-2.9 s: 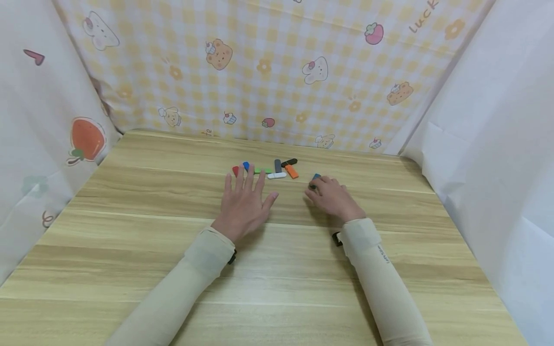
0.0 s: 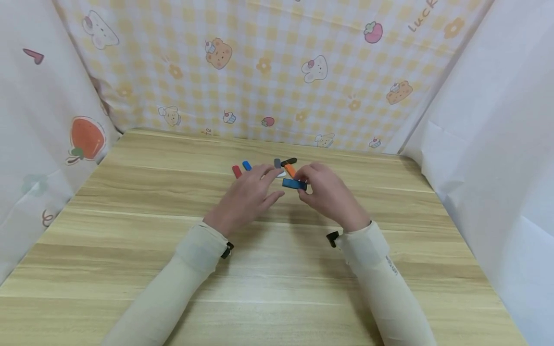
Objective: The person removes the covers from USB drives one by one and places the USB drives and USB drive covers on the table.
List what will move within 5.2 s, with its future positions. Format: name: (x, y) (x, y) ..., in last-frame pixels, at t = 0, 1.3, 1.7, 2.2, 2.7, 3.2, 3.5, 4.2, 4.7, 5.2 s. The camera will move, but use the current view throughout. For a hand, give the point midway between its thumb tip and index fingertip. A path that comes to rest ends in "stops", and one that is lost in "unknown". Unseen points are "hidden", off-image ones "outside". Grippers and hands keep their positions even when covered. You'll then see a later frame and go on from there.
teal USB drive: (296, 185) (293, 189) (294, 189) (314, 181) (321, 176) (320, 181) (318, 186) (326, 219) (329, 232) (326, 235)
teal USB cap: (286, 183) (283, 189) (282, 189) (260, 178) (257, 173) (262, 176) (267, 180) (271, 186) stops
left hand: (280, 183) (281, 192) (281, 192) (261, 180) (258, 175) (262, 178) (266, 182) (271, 188) stops
right hand: (295, 188) (285, 193) (285, 193) (307, 186) (314, 180) (318, 186) (319, 194) (319, 217) (324, 230) (327, 231)

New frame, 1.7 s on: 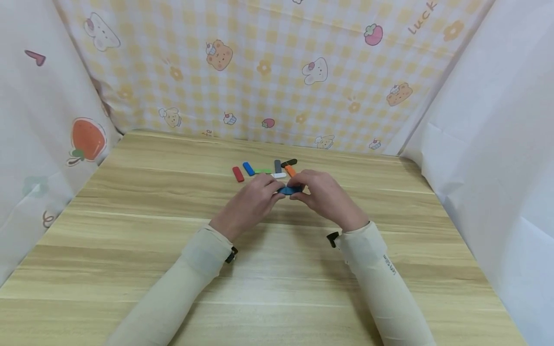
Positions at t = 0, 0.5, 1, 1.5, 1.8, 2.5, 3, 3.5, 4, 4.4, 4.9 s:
teal USB drive: (294, 190) (314, 183) (321, 178) (321, 182) (319, 187) (327, 220) (329, 233) (327, 236) (326, 231) stops
teal USB cap: (283, 190) (260, 179) (258, 175) (262, 177) (268, 181) (272, 188) (272, 188) (273, 190) (292, 200) (311, 209) hidden
left hand: (281, 194) (262, 181) (258, 176) (262, 179) (267, 183) (272, 190) (272, 190) (273, 192) (291, 203) (309, 212) (317, 223)
right hand: (286, 195) (308, 187) (315, 182) (318, 187) (319, 195) (320, 218) (325, 231) (327, 232) (320, 219) (323, 209) (325, 208)

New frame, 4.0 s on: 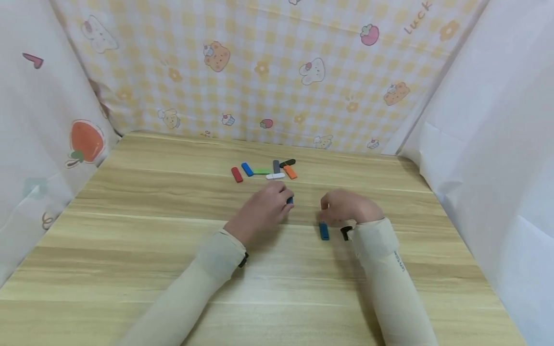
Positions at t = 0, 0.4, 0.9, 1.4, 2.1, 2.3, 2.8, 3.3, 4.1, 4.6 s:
teal USB cap: (290, 200) (309, 209) hidden hidden (316, 228) stops
red USB drive: (236, 173) (236, 173) (236, 173) (236, 173) (236, 173) (236, 173) (237, 171) (237, 170) (241, 173) (264, 164)
red USB cap: (239, 180) (239, 180) (239, 180) (239, 180) (239, 180) (239, 180) hidden hidden hidden (254, 165)
left hand: (289, 203) (307, 212) (315, 223) (317, 223) (305, 203) (282, 190) (239, 178) (236, 178) (231, 181) (251, 168)
right hand: (319, 218) (321, 209) (323, 207) (323, 209) (323, 208) (324, 208) (324, 208) (324, 208) (324, 208) (321, 201)

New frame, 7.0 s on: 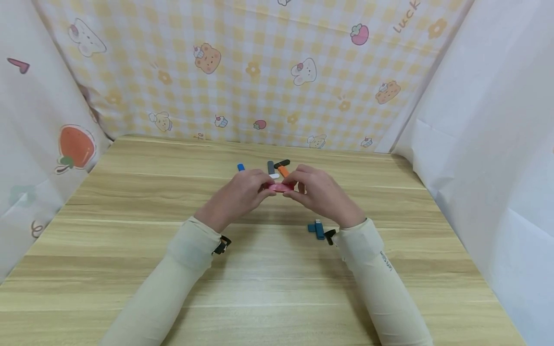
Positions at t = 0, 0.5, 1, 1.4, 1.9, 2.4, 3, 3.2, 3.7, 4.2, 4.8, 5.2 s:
red USB drive: (281, 188) (282, 187) (282, 188) (282, 188) (282, 187) (283, 188) (307, 180) (310, 177) (307, 181) (299, 201) hidden hidden
red USB cap: (273, 188) (273, 187) (272, 188) (273, 188) (273, 188) (273, 188) (248, 176) (249, 173) (252, 174) (257, 179) (261, 183) (262, 184)
left hand: (273, 192) (273, 190) (273, 191) (273, 191) (273, 191) (274, 192) (251, 182) (249, 177) (251, 178) (256, 183) (260, 188) (261, 190)
right hand: (280, 193) (281, 193) (281, 193) (282, 193) (282, 193) (282, 193) (302, 184) (309, 181) (304, 187) (298, 210) (295, 227) (295, 231)

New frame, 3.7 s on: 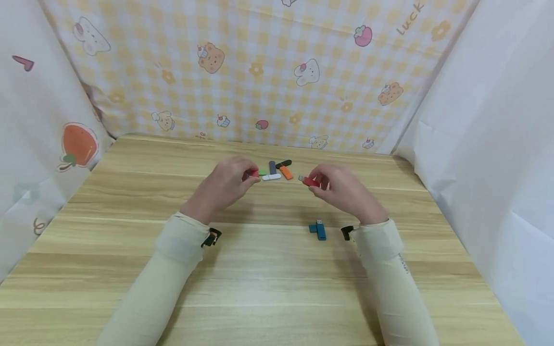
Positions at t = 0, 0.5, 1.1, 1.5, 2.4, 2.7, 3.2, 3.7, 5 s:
red USB drive: (309, 182) (301, 202) hidden hidden (300, 230) stops
red USB cap: (255, 174) (260, 179) (263, 183) (265, 184) (280, 204) (286, 214) hidden hidden (293, 227)
left hand: (254, 178) (259, 183) (263, 188) (263, 190) (280, 209) (283, 219) (288, 226) (291, 226) (256, 180)
right hand: (307, 187) (300, 210) (297, 227) (297, 231) (304, 219) (306, 216) stops

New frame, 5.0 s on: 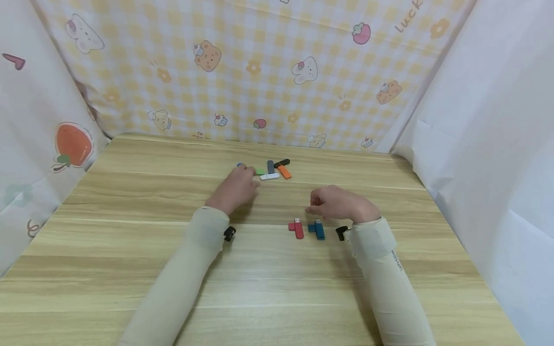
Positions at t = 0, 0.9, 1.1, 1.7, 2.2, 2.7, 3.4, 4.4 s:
green USB drive: (258, 172) (255, 177) (253, 179) (255, 181) (255, 183) (255, 185) (264, 184) (286, 190)
left hand: (254, 179) (246, 185) (243, 186) (245, 188) (252, 186) (246, 184) (254, 183) (276, 191)
right hand: (308, 214) (307, 214) (307, 214) (307, 213) (307, 212) (308, 213) (301, 202) (284, 196)

